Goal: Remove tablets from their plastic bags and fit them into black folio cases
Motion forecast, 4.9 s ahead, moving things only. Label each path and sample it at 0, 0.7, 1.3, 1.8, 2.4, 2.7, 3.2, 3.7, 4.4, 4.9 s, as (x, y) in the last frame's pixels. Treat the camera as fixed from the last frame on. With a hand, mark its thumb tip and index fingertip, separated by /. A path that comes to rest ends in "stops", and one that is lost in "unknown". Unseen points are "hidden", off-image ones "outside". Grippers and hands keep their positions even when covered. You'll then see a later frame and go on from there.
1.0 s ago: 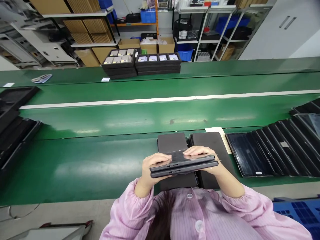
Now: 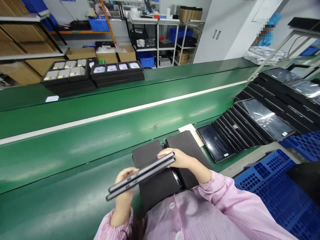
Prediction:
gray tablet in clear film: (141, 173) (162, 176) (159, 171) (159, 171) (161, 172) (163, 171) (162, 164) (168, 184) (169, 169) (170, 163)
gray tablet in clear film: (142, 179) (165, 175) (163, 169) (163, 169) (165, 171) (166, 170) (166, 163) (173, 182) (173, 168) (176, 158)
left hand: (132, 178)/(129, 170) (149, 141)/(147, 133) (150, 140)/(148, 135) (152, 143)/(148, 135) (154, 147)/(149, 133) (155, 144)/(149, 130) (160, 177)/(155, 160) (148, 149)/(154, 136) (153, 142)/(154, 136) (158, 138)/(155, 140)
right hand: (160, 171)/(158, 161) (153, 145)/(153, 143) (151, 140)/(150, 136) (152, 143)/(150, 136) (154, 148)/(150, 135) (155, 146)/(151, 132) (171, 169)/(164, 155) (159, 141)/(149, 135) (156, 137)/(154, 132) (179, 169)/(167, 164)

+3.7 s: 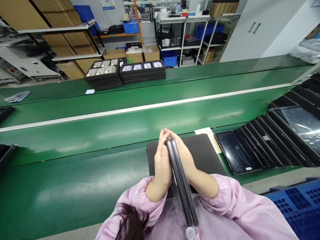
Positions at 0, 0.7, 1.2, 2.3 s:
gray tablet in clear film: (179, 181) (181, 168) (184, 162) (180, 156)
gray tablet in clear film: (185, 181) (186, 167) (191, 159) (187, 154)
left hand: (164, 144)/(170, 133) (169, 139)/(170, 133) (174, 136)/(171, 137) (167, 131)/(164, 134)
right hand: (175, 139)/(165, 132) (172, 134)/(170, 129) (192, 170)/(180, 163) (185, 152)/(180, 156)

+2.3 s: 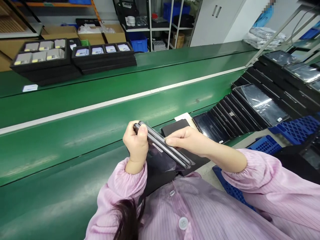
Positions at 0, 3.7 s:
gray tablet in clear film: (161, 148) (155, 160)
left hand: (142, 125)/(141, 128) (142, 201)/(152, 161)
right hand: (165, 142)/(161, 148) (179, 135)/(176, 130)

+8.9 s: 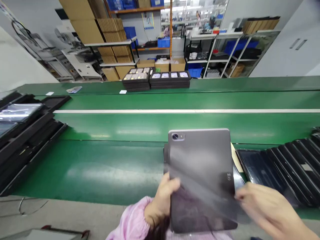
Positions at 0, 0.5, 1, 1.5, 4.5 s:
gray tablet in clear film: (202, 180) (201, 163) (186, 159) (194, 142) (178, 144)
stack of black trays with tablets: (298, 170) (298, 170) (298, 170) (298, 170) outside
left hand: (182, 180)/(188, 173) (191, 168)/(189, 169) (173, 164)/(170, 165) (175, 155)/(174, 152) unknown
right hand: (240, 202)/(240, 210) (213, 132)/(222, 145) (258, 113)/(246, 140) (203, 165)/(200, 151) outside

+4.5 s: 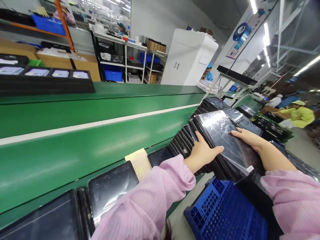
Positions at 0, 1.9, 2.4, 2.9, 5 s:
stack of black trays with tablets: (213, 143) (212, 127) stops
right hand: (227, 132)/(224, 133) (223, 127)/(221, 117) (224, 126)/(223, 123) (216, 128)/(214, 125) (194, 139)/(194, 138)

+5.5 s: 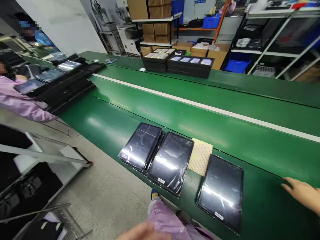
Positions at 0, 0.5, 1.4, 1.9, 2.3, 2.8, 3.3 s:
right hand: (277, 184)/(283, 186) (185, 167)/(186, 162) (150, 161)/(148, 156) (140, 145)/(142, 139) (157, 157)/(157, 152) (200, 157)/(202, 151) (183, 147)/(180, 150)

